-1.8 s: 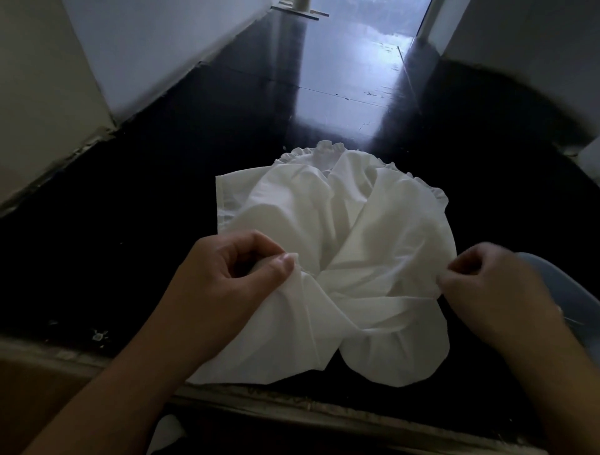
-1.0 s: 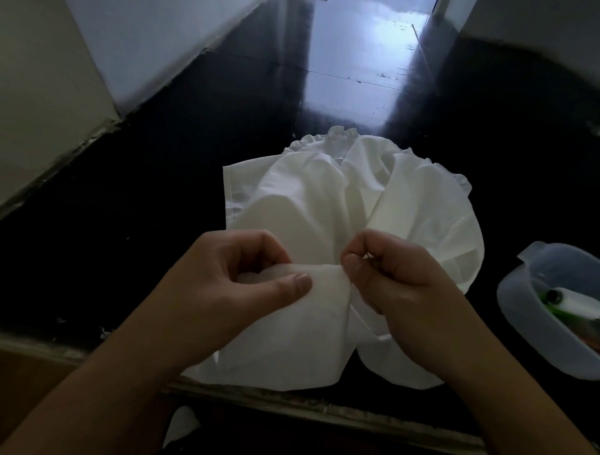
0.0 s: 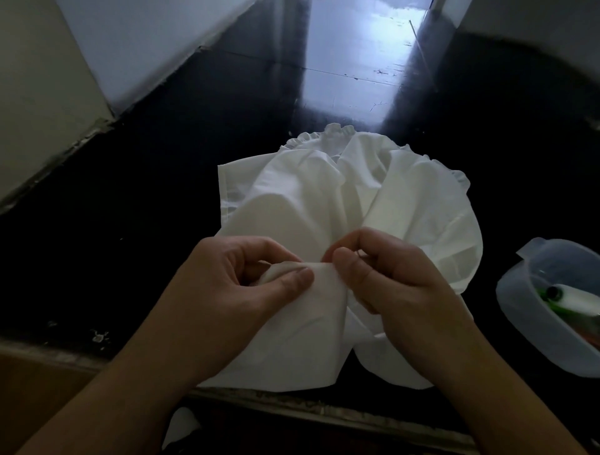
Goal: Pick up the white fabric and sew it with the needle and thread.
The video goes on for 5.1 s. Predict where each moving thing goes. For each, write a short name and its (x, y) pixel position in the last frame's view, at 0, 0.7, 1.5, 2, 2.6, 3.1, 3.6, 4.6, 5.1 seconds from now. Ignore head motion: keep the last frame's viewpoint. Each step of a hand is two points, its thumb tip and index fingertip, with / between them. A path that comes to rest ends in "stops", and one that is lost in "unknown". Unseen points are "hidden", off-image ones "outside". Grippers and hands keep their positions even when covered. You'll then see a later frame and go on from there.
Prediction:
sewing needle with white thread: hidden hidden (374, 231) (335, 282) stops
left hand: (313, 274)/(310, 276) (300, 261)/(297, 276) (316, 276)/(317, 284) (317, 274)/(322, 283) (317, 276)/(328, 282) (317, 276)/(328, 281) (318, 278)/(327, 288) (320, 278)/(319, 294) (317, 276)/(314, 292)
right hand: (336, 258)/(331, 276) (327, 271)/(333, 286) (380, 253)/(386, 269) (350, 290)/(360, 305) (354, 289)/(359, 303) (352, 288)/(356, 303) (348, 285)/(329, 258) (340, 284)/(337, 294) (349, 288)/(339, 293)

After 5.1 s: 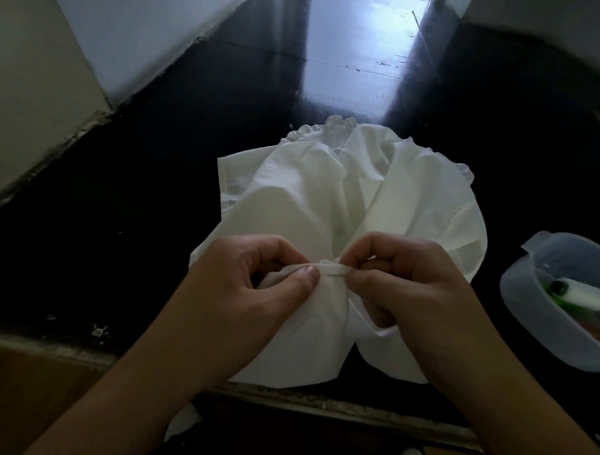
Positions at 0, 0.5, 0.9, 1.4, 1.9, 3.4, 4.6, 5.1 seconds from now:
sewing needle with white thread: (337, 275) (339, 274) (337, 271) (336, 266) (333, 264) (386, 249) (397, 260) (450, 242)
left hand: (319, 269)/(317, 286) (319, 267)/(319, 287) (324, 267)/(325, 282) (325, 270)/(330, 281) (317, 261)/(322, 275) (339, 274)/(325, 290) (325, 271)/(336, 284) (322, 265)/(327, 285)
right hand: (352, 282)/(342, 286) (349, 286)/(335, 283) (341, 284)/(337, 281) (338, 280)/(323, 252) (350, 270)/(351, 283) (402, 221)/(398, 225) (385, 264)/(401, 282) (443, 245)/(446, 271)

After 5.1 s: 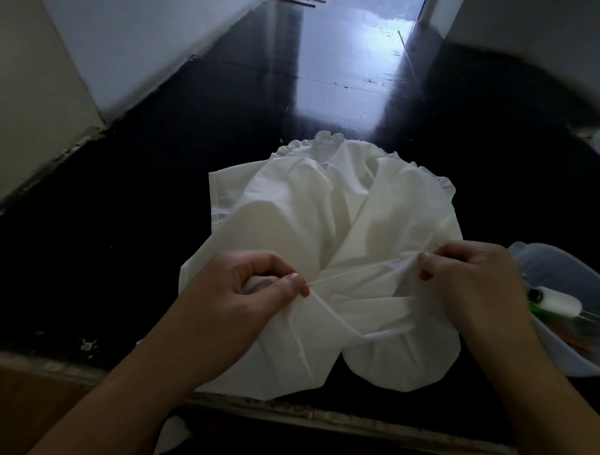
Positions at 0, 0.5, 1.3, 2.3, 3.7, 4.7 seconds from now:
white ruffled fabric: (324, 263) (324, 261) (313, 253) (318, 259) stops
sewing needle with white thread: (429, 253) (476, 228) hidden (321, 270) (320, 285) (316, 284)
left hand: (307, 278)/(310, 297) (284, 258)/(299, 254) (301, 272)/(307, 256) (298, 269)/(307, 276) (304, 276)/(313, 290) (306, 277)/(307, 292)
right hand: (424, 257)/(426, 282) (453, 250)/(457, 239) (302, 281)/(315, 285) (333, 280)/(339, 289) (332, 293)/(313, 289) (319, 282)/(319, 298)

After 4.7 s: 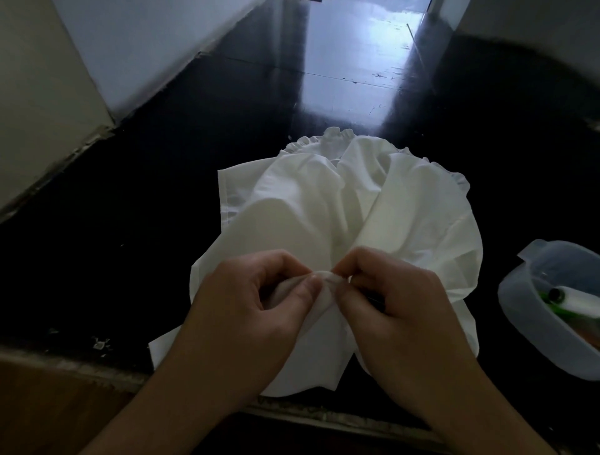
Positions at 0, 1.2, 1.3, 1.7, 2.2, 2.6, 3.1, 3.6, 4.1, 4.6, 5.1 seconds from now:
white ruffled fabric: (332, 259) (329, 261) (330, 261) (332, 261) (334, 262) (333, 261) (332, 261) (334, 260) (327, 247) (333, 265) (337, 267)
sewing needle with white thread: (331, 284) (340, 287) (340, 287) (344, 290) (346, 295) (342, 296) (332, 282) (330, 277) (318, 278) (368, 262) (374, 293)
left hand: (321, 277)/(323, 293) (317, 279)/(324, 294) (319, 282)/(326, 297) (322, 285)/(327, 300) (322, 295)/(329, 306) (326, 296)/(326, 313) (322, 283)/(329, 298) (318, 278)/(326, 289) (326, 274)/(322, 291) (323, 281)/(319, 298) (305, 271)/(302, 294)
right hand: (334, 282)/(334, 298) (353, 303)/(334, 300) (355, 305)/(335, 301) (358, 304)/(339, 304) (354, 308)/(335, 299) (347, 308)/(338, 305) (336, 288)/(338, 264) (342, 284)/(344, 295) (320, 290)/(318, 276) (386, 234)/(383, 245) (367, 300)/(376, 303)

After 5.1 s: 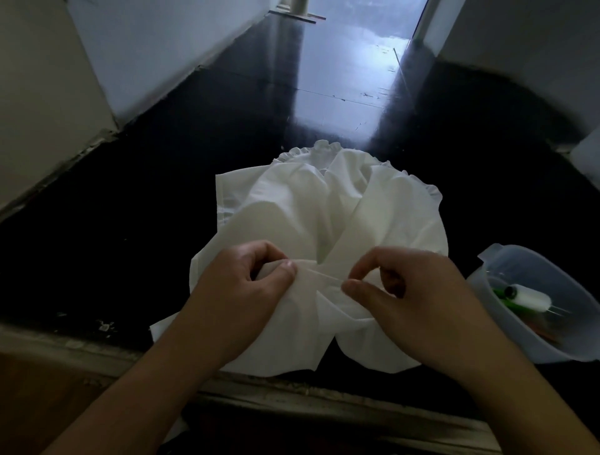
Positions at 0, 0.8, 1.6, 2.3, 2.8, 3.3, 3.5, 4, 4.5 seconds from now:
sewing needle with white thread: (351, 280) (432, 276) (382, 268) (326, 259) (315, 266) (316, 268) (316, 273) stops
left hand: (293, 261)/(290, 281) (272, 235)/(273, 252) (301, 264)/(304, 276) (297, 254)/(303, 260) (297, 255)/(308, 258) (303, 260)/(311, 267) (302, 262)/(310, 269) (307, 262)/(306, 272) (303, 264)/(300, 274)
right hand: (344, 284)/(352, 288) (420, 284)/(426, 293) (308, 273)/(314, 283) (333, 266)/(330, 265) (319, 274)/(321, 282) (322, 276)/(317, 242) (323, 280)/(316, 274) (318, 276)/(317, 281) (322, 283)/(323, 286)

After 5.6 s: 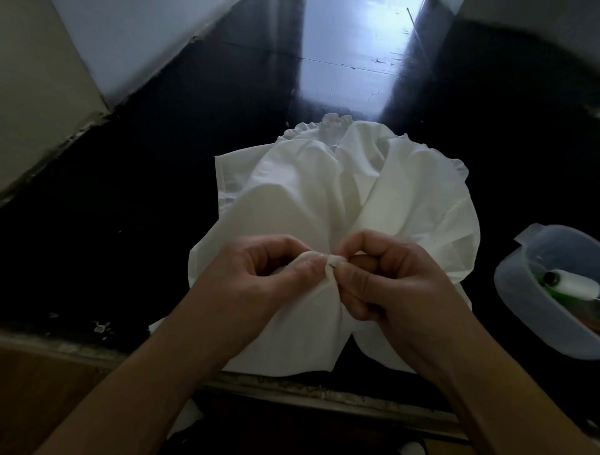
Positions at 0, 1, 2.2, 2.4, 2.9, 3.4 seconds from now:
sewing needle with white thread: (333, 265) (326, 258) (325, 263) (333, 261) (350, 261) (420, 241)
left hand: (328, 257)/(330, 273) (318, 246)/(328, 265) (333, 267)/(329, 278) (334, 265)/(332, 277) (334, 267)/(325, 282) (294, 242)/(294, 261)
right hand: (334, 272)/(333, 271) (333, 276)/(335, 281) (328, 269)/(326, 262) (336, 262)/(332, 263) (361, 241)/(360, 242) (440, 219)/(434, 228)

